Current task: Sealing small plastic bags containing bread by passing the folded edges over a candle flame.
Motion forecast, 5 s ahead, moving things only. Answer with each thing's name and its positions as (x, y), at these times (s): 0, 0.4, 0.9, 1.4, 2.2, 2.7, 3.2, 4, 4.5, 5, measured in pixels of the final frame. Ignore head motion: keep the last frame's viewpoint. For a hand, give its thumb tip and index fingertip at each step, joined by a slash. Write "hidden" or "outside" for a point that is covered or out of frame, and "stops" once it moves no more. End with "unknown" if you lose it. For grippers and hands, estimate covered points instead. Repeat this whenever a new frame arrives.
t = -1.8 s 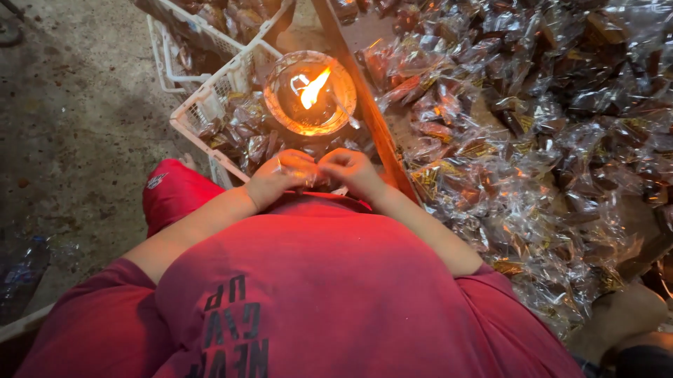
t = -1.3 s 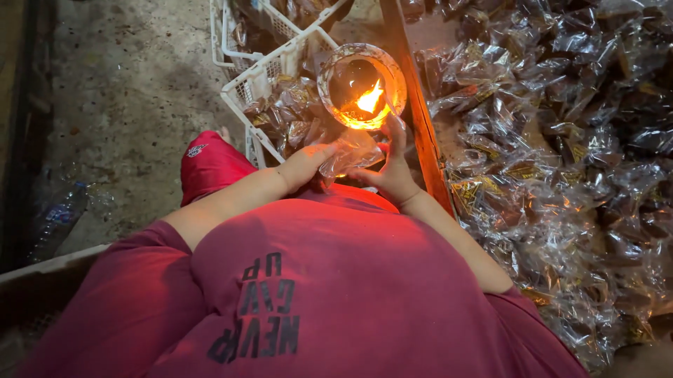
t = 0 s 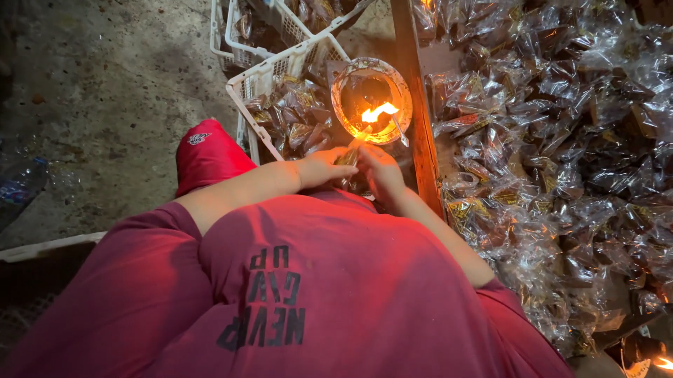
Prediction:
small clear bag of bread: (350, 156) (366, 154) (321, 144) (297, 119) hidden hidden hidden hidden hidden hidden
left hand: (356, 175)/(349, 156) (348, 169)/(343, 168) (333, 155)/(320, 145) (301, 122)/(287, 109) (375, 152)/(380, 139) (327, 149)/(321, 146) (327, 112)/(345, 90) (252, 127)/(251, 132) (246, 131)/(247, 132) (290, 95)/(283, 35)
right hand: (358, 143)/(360, 151) (379, 128)/(380, 136) (369, 146)/(362, 156) (418, 178)/(442, 164) (421, 160)/(432, 170) (420, 163)/(433, 169) (416, 162)/(433, 160) (414, 161)/(427, 163) (429, 154)/(450, 137) (496, 173)/(512, 124)

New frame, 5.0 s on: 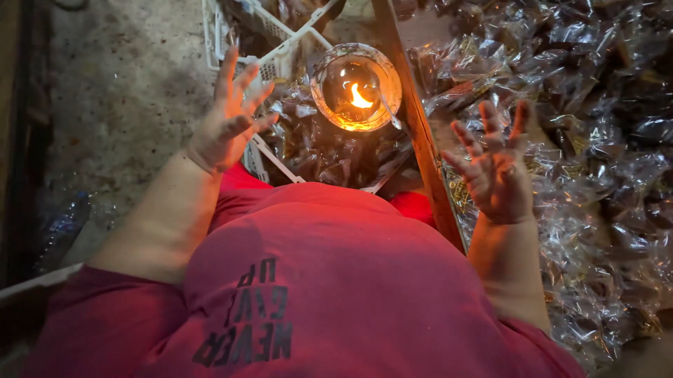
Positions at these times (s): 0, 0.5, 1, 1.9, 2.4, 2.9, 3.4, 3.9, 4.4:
small clear bag of bread: hidden hidden (456, 68) (345, 160) (349, 145) (351, 161) (351, 159) (365, 151) (349, 142)
left hand: (251, 119)/(237, 58) (274, 107)/(262, 86) (258, 181)/(256, 174) (345, 143)/(356, 145) (329, 133)/(349, 129) (344, 156)/(340, 148) (355, 174)/(351, 156) (350, 162)/(346, 153) (343, 149)/(343, 141)
right hand: (498, 167)/(516, 105) (485, 146)/(515, 113) (445, 103)/(444, 82) (356, 166)/(362, 150) (367, 145)/(370, 149) (363, 146)/(364, 129) (378, 129)/(381, 133) (362, 116)/(367, 125) (359, 147)/(361, 149)

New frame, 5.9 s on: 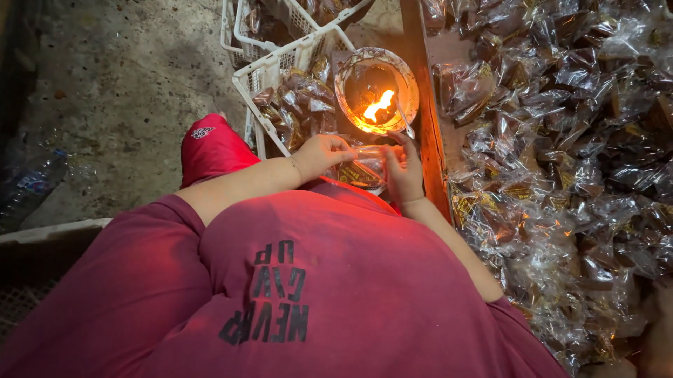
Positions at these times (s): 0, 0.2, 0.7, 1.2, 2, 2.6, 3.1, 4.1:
small clear bag of bread: (364, 166) (346, 162) (354, 153) (368, 148) hidden hidden hidden hidden
small clear bag of bread: hidden hidden hidden hidden hidden hidden (449, 138) (361, 157)
left hand: (354, 157)/(351, 157) (347, 148)/(344, 148) (360, 166)/(354, 162) (353, 162)/(343, 164) (325, 138)/(313, 137) (314, 138)/(306, 158) (346, 150)/(343, 133) (365, 172)/(359, 158)
right hand: (382, 151)/(386, 134) (361, 165)/(373, 164) (382, 136)/(381, 136) (379, 122)/(381, 133) (535, 147)/(510, 159) (530, 130)/(526, 136) (483, 124)/(469, 136) (397, 135)/(394, 139)

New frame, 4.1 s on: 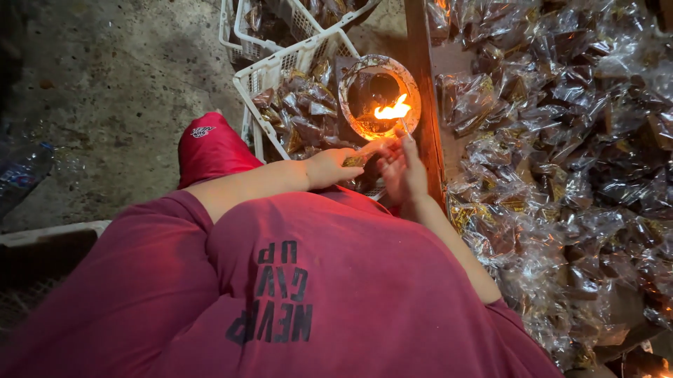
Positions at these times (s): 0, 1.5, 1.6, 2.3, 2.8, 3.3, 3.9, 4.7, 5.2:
small clear bag of bread: hidden (449, 178) (455, 175) (361, 165) (353, 165) (369, 143) (354, 159) hidden hidden
small clear bag of bread: hidden hidden hidden hidden hidden hidden hidden (445, 127) (358, 161)
left hand: (364, 174)/(357, 160) (334, 151)/(331, 145) (335, 152)/(333, 148) (348, 151)/(345, 148) (360, 187)/(356, 163) (355, 164)/(347, 153) (346, 155)/(346, 146) (347, 153)/(346, 139) (347, 156)/(344, 153)
right hand: (397, 138)/(393, 142) (459, 164)/(462, 165) (468, 159)/(471, 158) (384, 149)/(387, 133) (385, 146)/(387, 151) (381, 126)/(384, 131) (362, 152)/(360, 163) (439, 137)/(455, 126) (370, 154)/(378, 133)

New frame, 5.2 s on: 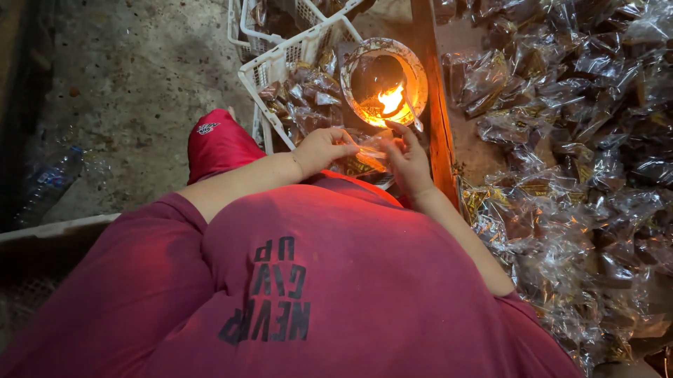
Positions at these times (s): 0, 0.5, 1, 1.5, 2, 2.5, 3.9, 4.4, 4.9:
small clear bag of bread: (367, 154) (363, 164) (373, 138) (362, 134) hidden hidden hidden hidden hidden
small clear bag of bread: hidden hidden hidden hidden hidden (450, 119) (366, 154) (384, 143) (361, 134)
left hand: (356, 149)/(353, 146) (367, 178)/(369, 151) (365, 155)/(356, 142) (352, 138)/(351, 130) (324, 125)/(310, 107) (349, 137)/(351, 127) (375, 171)/(366, 148) (353, 122)/(355, 108) (356, 142)/(352, 143)
right hand: (379, 147)/(387, 124) (385, 145)/(387, 155) (386, 117)/(388, 123) (370, 139)/(371, 144) (462, 129)/(478, 107) (479, 110)/(480, 110) (375, 149)/(374, 152) (391, 123)/(388, 127) (375, 136)/(379, 142)

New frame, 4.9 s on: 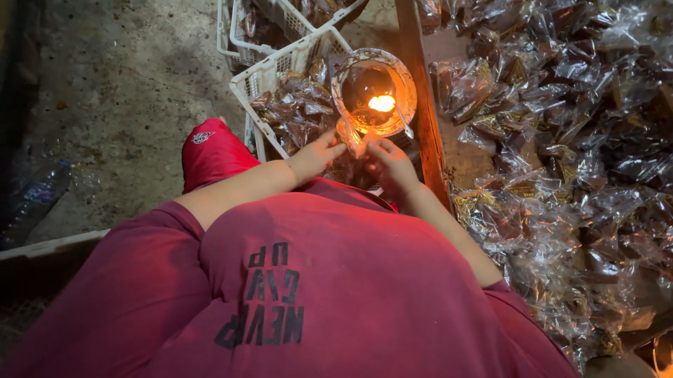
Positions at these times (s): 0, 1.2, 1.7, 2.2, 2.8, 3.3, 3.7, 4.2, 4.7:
small clear bag of bread: hidden (367, 150) (347, 155) (353, 155) (361, 161) (305, 110) hidden hidden hidden
left hand: (347, 147)/(343, 147) (350, 149)/(351, 137) (342, 144)/(343, 137) (366, 169)/(356, 151) (354, 152)/(346, 157) (311, 123)/(291, 108) (330, 144)/(327, 139) (290, 142)/(285, 134) (237, 157)/(218, 142)
right hand: (366, 140)/(369, 147) (391, 143)/(389, 134) (370, 151)/(372, 159) (361, 138)/(362, 145) (370, 139)/(368, 148) (409, 156)/(411, 154) (459, 174)/(473, 170) (470, 123)/(477, 124) (394, 138)/(404, 134)

